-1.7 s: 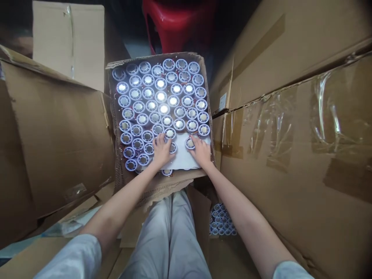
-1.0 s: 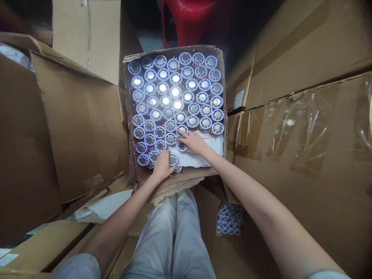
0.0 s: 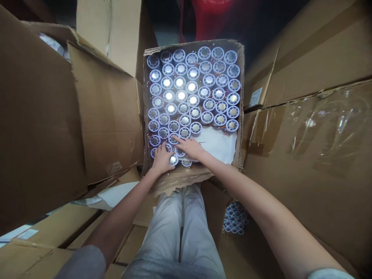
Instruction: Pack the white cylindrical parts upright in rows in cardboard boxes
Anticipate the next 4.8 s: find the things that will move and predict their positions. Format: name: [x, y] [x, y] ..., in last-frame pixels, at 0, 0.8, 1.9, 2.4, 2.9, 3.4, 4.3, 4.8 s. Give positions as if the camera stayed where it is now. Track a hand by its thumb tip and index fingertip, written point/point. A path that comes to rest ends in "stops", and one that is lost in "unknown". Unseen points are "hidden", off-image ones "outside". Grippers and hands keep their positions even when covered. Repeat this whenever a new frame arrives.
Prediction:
white cylindrical parts: [180, 151] [226, 211] [240, 178] [236, 176] hidden hidden hidden hidden
pair of white cylindrical parts: [173, 159] [178, 182] hidden hidden hidden [252, 211] [243, 187] [239, 177]
left hand: [173, 167]/[174, 154] [182, 201]/[178, 180] unknown
right hand: [186, 150]/[177, 147] [222, 216]/[235, 202] [237, 180]/[243, 174] [235, 176]/[239, 172] [284, 228]/[284, 213] [261, 210]/[261, 200] [253, 198]/[258, 198] [253, 177]/[260, 178]

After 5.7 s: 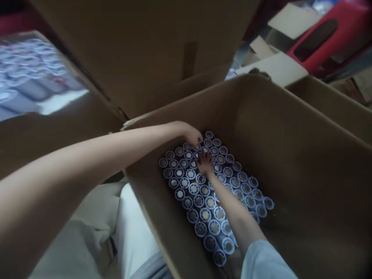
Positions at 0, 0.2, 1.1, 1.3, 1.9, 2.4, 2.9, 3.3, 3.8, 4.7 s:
white cylindrical part: hidden hidden hidden hidden [9, 118] [9, 118] [9, 118] [9, 118] [28, 114] outside
pair of white cylindrical parts: hidden hidden hidden hidden outside outside outside [19, 133] [33, 109] outside
left hand: [195, 151]/[202, 147] [176, 158]/[187, 145] outside outside outside outside outside outside [6, 115]/[9, 99] unknown
right hand: [196, 160]/[198, 153] [198, 156]/[199, 149] outside outside outside [2, 142]/outside [8, 134]/outside [25, 128]/[15, 141] [38, 115]/[25, 112] outside

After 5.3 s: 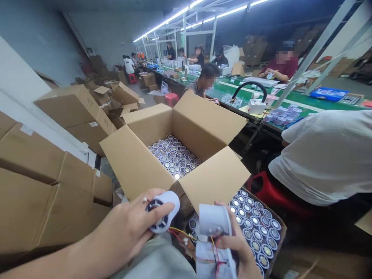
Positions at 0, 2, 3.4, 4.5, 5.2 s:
white cylindrical part: [163, 212] [190, 169] [192, 169] [193, 166] hidden
pair of white cylindrical parts: [214, 240] [193, 175] [198, 168] [192, 156] hidden
left hand: [145, 220]/[172, 206] [190, 173]/[189, 163] [184, 172]/[194, 165] [189, 168]/[192, 165] unknown
right hand: [214, 268]/[217, 223] [187, 173]/[197, 166] [195, 170]/[197, 168] [194, 149]/[195, 147] outside/[263, 278]

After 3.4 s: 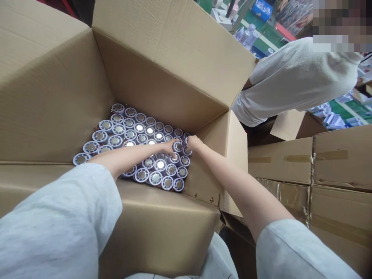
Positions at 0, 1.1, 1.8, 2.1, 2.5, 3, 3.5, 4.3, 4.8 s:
pair of white cylindrical parts: [188, 144] [201, 147] hidden hidden hidden hidden hidden hidden hidden
white cylindrical part: hidden hidden [193, 183] [193, 183] [190, 181] [198, 182] [196, 180] [203, 179] [239, 209]
white cylindrical part: hidden hidden [203, 169] [203, 169] [201, 162] [204, 166] [207, 173] [226, 185] [241, 179]
white cylindrical part: hidden hidden hidden hidden [199, 169] [203, 175] [207, 182] [208, 186] [208, 186]
left hand: [176, 159]/[178, 142] [180, 152]/[175, 142] unknown
right hand: [188, 149]/[186, 145] [204, 136]/[199, 129] [260, 199]/[256, 196] [218, 189]/[218, 181] [199, 171]/[199, 163] [202, 173]/[203, 165] [207, 175]/[207, 169] [227, 184]/[226, 181] unknown

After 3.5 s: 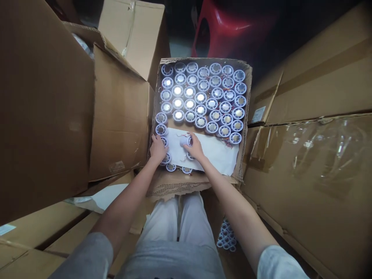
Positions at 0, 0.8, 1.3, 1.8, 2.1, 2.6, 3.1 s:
white cylindrical part: [165, 157] [166, 155] outside hidden outside outside outside
white cylindrical part: [186, 140] [214, 156] [155, 150] hidden hidden [21, 53] [14, 52]
left hand: [168, 147]/[162, 138] [160, 161]/[162, 149] [166, 260]/[162, 218] unknown
right hand: [185, 145]/[186, 134] [214, 154]/[216, 147] unknown

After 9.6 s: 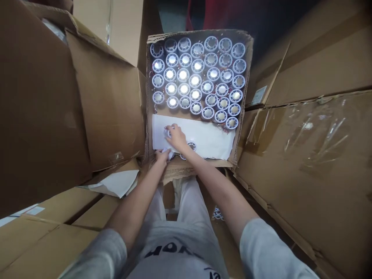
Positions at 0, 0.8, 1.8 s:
white cylindrical part: [191, 146] [194, 151] [189, 133]
white cylindrical part: [168, 132] [209, 139] [222, 133]
left hand: [170, 148]/[165, 149] [190, 154]/[199, 141] [189, 136]/[188, 128]
right hand: [166, 138]/[163, 131] [207, 141]/[211, 132] [219, 136]/[226, 116]

